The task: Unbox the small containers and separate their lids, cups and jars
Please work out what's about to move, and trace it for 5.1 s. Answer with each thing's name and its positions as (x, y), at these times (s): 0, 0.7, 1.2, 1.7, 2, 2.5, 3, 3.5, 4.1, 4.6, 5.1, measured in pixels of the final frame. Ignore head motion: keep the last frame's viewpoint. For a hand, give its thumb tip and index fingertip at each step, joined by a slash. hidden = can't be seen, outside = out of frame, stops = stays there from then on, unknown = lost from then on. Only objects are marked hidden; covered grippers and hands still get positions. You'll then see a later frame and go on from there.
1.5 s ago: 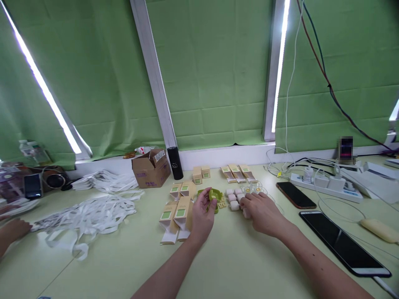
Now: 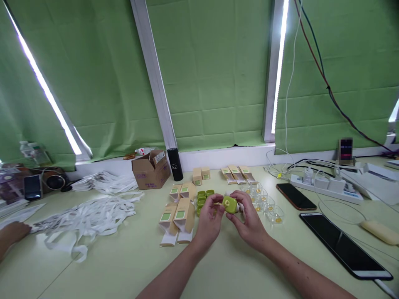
green square lid: (229, 204) (230, 205) (229, 207) (229, 205) (230, 202) (228, 205) (228, 211) (228, 211) (228, 208) (226, 207) (212, 197)
left hand: (224, 205)/(223, 199) (224, 206)/(224, 203) (222, 208)/(224, 207) (223, 207)/(224, 204) (224, 207)/(220, 196) (226, 212)/(225, 197) (227, 215)/(230, 202) (227, 216)/(231, 202) (225, 213)/(228, 200) (223, 211)/(225, 199) (211, 202)/(209, 190)
right hand: (230, 212)/(231, 199) (231, 212)/(229, 197) (230, 214)/(227, 200) (229, 213)/(226, 198) (231, 208)/(227, 193) (233, 211)/(228, 200) (236, 210)/(226, 208) (236, 207)/(230, 210) (236, 207)/(231, 212) stops

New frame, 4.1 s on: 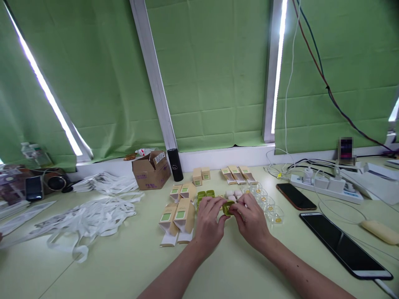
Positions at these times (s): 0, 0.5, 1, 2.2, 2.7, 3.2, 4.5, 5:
green square lid: (228, 208) (226, 207) (212, 197) (209, 193) (207, 195) (216, 202) (214, 220) (215, 220)
left hand: (225, 213)/(228, 200) (223, 211)/(225, 199) (211, 202)/(209, 191) (208, 195)/(208, 197) (205, 194)/(206, 201) (215, 210)/(215, 218) (213, 227)/(212, 235) (214, 222)/(212, 226)
right hand: (235, 207)/(231, 212) (235, 207)/(231, 213) (232, 209)/(229, 213) (230, 219)/(230, 222) (231, 220)/(229, 223) (231, 221)/(229, 223) (232, 219)/(231, 222) (230, 226)/(232, 232)

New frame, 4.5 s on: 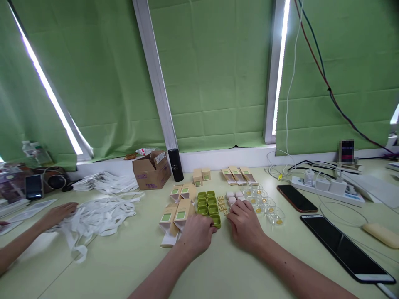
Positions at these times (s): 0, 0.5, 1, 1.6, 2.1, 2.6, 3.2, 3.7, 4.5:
small tan carton with green label: (206, 174) (206, 174) (206, 174) (206, 174) (212, 177) (222, 199) (228, 209) (220, 202) (222, 207)
left hand: (213, 228)/(213, 236) (215, 223)/(213, 227) (202, 185)/(202, 179) (207, 178)/(206, 170) (211, 180)/(211, 173) (215, 188)/(209, 182) (222, 204)/(227, 199) (221, 208)/(212, 193) (219, 214)/(227, 207)
right hand: (233, 220)/(231, 223) (230, 227)/(233, 234) (228, 250)/(230, 242) (229, 250)/(231, 243) (228, 245)/(232, 242) (235, 212)/(237, 190) (233, 218)/(234, 194) (237, 211)/(236, 192) (235, 217)/(231, 199)

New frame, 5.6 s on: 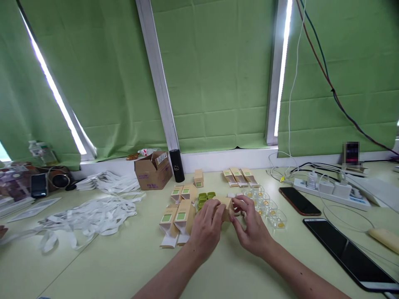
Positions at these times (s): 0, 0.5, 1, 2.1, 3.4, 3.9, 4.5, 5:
small tan carton with green label: (223, 208) (226, 208) (229, 206) (224, 208) (212, 195) (211, 194) (218, 204) (227, 199)
clear jar with green lid: hidden hidden hidden hidden (236, 218) (233, 236) stops
left hand: (217, 217)/(225, 207) (218, 219)/(224, 205) (218, 219)/(224, 207) (216, 217)/(228, 202) (209, 206)/(206, 189) (204, 197)/(203, 192) (209, 201)/(212, 195) (219, 210)/(219, 195)
right hand: (234, 216)/(233, 200) (242, 209)/(236, 198) (246, 205)/(243, 195) (232, 210)/(230, 209) (241, 202)/(243, 207) (236, 226)/(236, 228) (229, 214)/(225, 205) (234, 205)/(229, 203)

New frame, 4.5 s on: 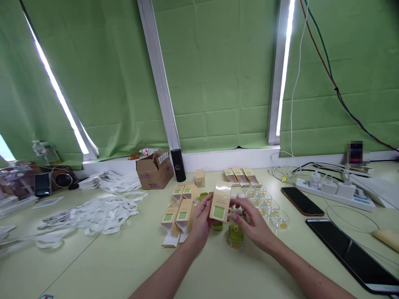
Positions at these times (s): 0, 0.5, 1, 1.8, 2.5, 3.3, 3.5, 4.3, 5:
small tan carton with green label: (220, 203) (229, 199) (228, 199) (227, 201) (228, 201) (229, 201) (229, 202) (230, 205) (232, 206)
left hand: (211, 200)/(214, 195) (221, 210)/(221, 194) (224, 213)/(221, 194) (224, 213)/(220, 197) (221, 224)/(220, 197) (219, 212)/(221, 199) (219, 211)/(220, 199) (221, 210)/(223, 200) (220, 206)/(224, 204)
right hand: (231, 214)/(227, 205) (236, 205)/(231, 202) (233, 206)/(229, 203) (231, 209)/(228, 204) (234, 206)/(229, 204) (237, 202)/(234, 204) (235, 205)/(231, 206) (237, 203)/(235, 215) (237, 203)/(232, 206)

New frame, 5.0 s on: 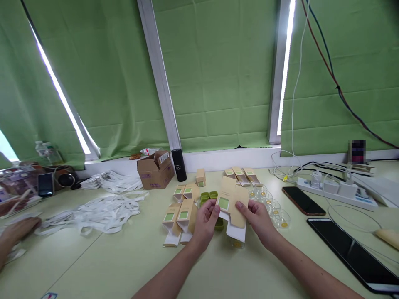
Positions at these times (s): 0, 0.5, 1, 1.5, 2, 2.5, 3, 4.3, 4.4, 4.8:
small tan carton with green label: (233, 205) (220, 197) (232, 211) (209, 179) (215, 173) (221, 176) hidden (223, 177) stops
clear jar with green lid: (237, 244) (237, 244) (237, 244) (237, 244) (237, 244) (237, 244) (237, 244) (232, 204) (232, 205) (231, 207)
left hand: (221, 205)/(225, 203) (215, 205)/(214, 203) (211, 208)/(219, 206) (208, 182)/(205, 186) (217, 172)/(214, 174) (221, 175)/(218, 173) unknown
right hand: (238, 202)/(233, 205) (249, 195)/(239, 198) (245, 195)/(243, 204) (242, 201)/(238, 215) (239, 205)/(237, 218) (238, 205)/(236, 218) (238, 205)/(235, 218) (243, 199)/(237, 199) (241, 201)/(235, 200) (239, 203)/(234, 205)

